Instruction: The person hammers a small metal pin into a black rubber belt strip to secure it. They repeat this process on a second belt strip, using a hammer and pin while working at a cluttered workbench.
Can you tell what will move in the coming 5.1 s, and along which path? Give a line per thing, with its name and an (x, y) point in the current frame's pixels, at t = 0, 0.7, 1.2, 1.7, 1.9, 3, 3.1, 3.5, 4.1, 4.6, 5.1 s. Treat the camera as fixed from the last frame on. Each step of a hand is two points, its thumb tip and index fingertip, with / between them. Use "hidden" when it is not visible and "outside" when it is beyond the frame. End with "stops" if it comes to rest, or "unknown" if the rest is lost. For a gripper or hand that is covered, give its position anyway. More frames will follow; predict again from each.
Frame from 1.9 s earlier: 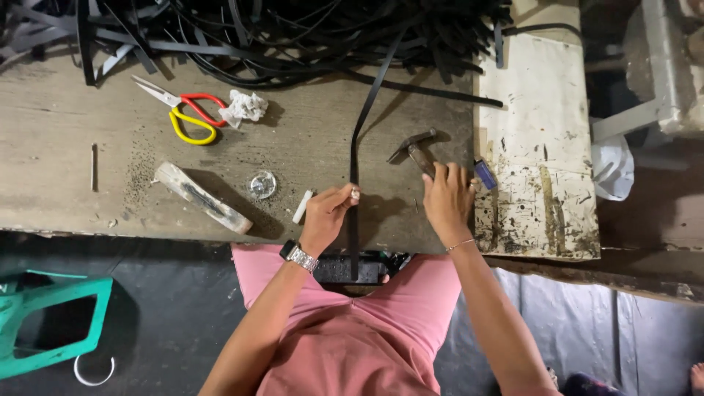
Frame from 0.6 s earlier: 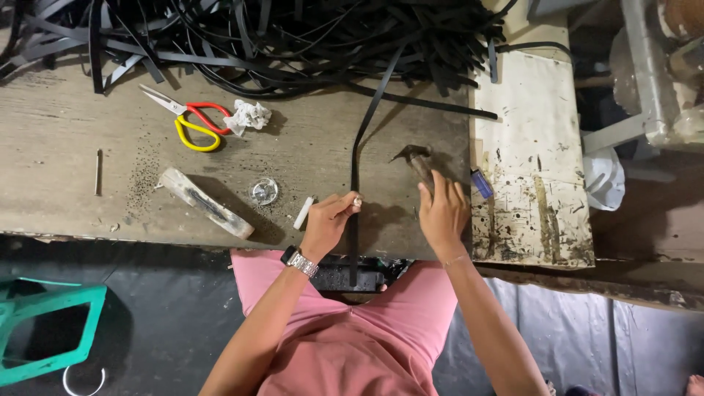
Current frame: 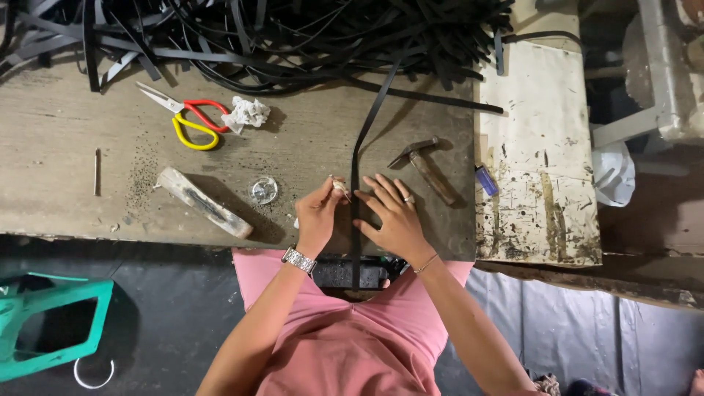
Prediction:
wooden-handled hammer: (425, 168) (425, 168) (425, 167) (391, 203) (408, 203) (427, 171) (427, 171) (427, 171) (427, 171) (427, 171) (410, 196)
small metal punch pin with white top: (341, 189) (348, 191) (356, 200) (358, 200) (356, 201) (335, 188) (340, 190) (349, 193) (348, 193) (356, 200) (358, 201)
left hand: (340, 191)/(334, 176) (348, 193)/(343, 179) (353, 201)/(358, 191) (351, 203)/(357, 192) (351, 202)/(358, 192) (331, 186)/(333, 173) (337, 187)/(333, 174) (349, 196)/(345, 182) (348, 197)/(344, 183) (354, 202)/(358, 191) (353, 204)/(358, 194)
right hand: (352, 220)/(355, 190) (351, 222)/(354, 194) (427, 184)/(438, 173) (388, 221)/(399, 212) (409, 225)/(416, 221) (349, 229)/(352, 192) (347, 231)/(351, 194) (349, 231)/(355, 198) (349, 232)/(354, 196) (419, 187)/(433, 169) (411, 217)/(419, 227)

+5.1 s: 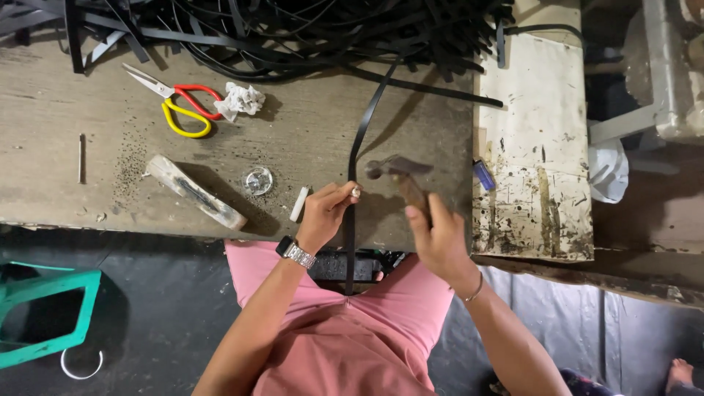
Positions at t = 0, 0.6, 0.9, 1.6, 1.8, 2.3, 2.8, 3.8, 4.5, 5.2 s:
wooden-handled hammer: (410, 190) (391, 197) (425, 160) (431, 163) (431, 163) (431, 163) (426, 160) (394, 191) (433, 163) (433, 163)
small metal punch pin with white top: (355, 194) (356, 194) (355, 194) (341, 183) (343, 184) (347, 186) (354, 192) (355, 193) (338, 184) (342, 184)
left hand: (350, 197)/(356, 186) (350, 197)/(356, 186) (350, 196)/(356, 184) (339, 185)/(333, 168) (342, 187)/(334, 170) (350, 190)/(345, 176) (352, 196)/(355, 184) (354, 198)/(355, 183) (339, 184)/(329, 167) (344, 187)/(334, 172)
right hand: (410, 211)/(417, 221) (393, 217)/(397, 197) (426, 177)/(437, 163) (347, 220)/(351, 182) (346, 220)/(351, 182) (345, 220)/(352, 183) (425, 173)/(436, 159) (382, 206)/(393, 187) (344, 217)/(350, 178) (344, 222)/(349, 184)

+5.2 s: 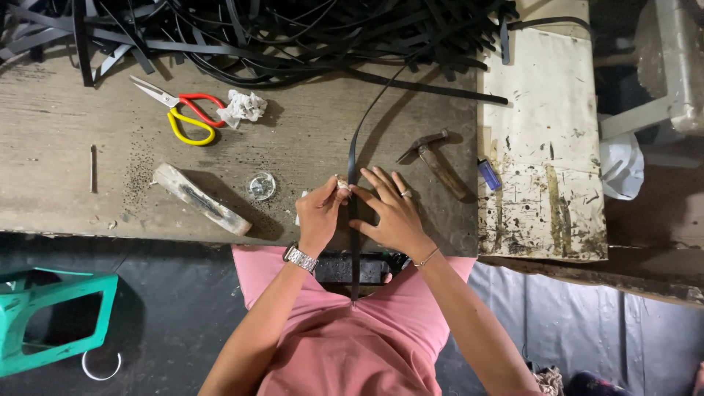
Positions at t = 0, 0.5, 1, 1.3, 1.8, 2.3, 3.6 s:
wooden-handled hammer: (435, 164) (433, 162) (383, 200) (408, 200) (421, 160) (426, 165) (429, 160)
small metal punch pin with white top: (343, 187) (355, 196) (356, 197) (356, 196) (355, 195) (341, 184) (356, 194)
left hand: (346, 190)/(335, 175) (351, 199)/(355, 186) (353, 200)/(357, 195) (354, 199)/(357, 190) (353, 199)/(356, 187) (340, 185)/(330, 170) (350, 196)/(362, 186)
right hand: (346, 225)/(350, 186) (431, 176)/(444, 164) (379, 219)/(393, 202) (405, 222)/(418, 225) (421, 175)/(431, 159) (346, 227)/(348, 189) (430, 172)/(433, 174)

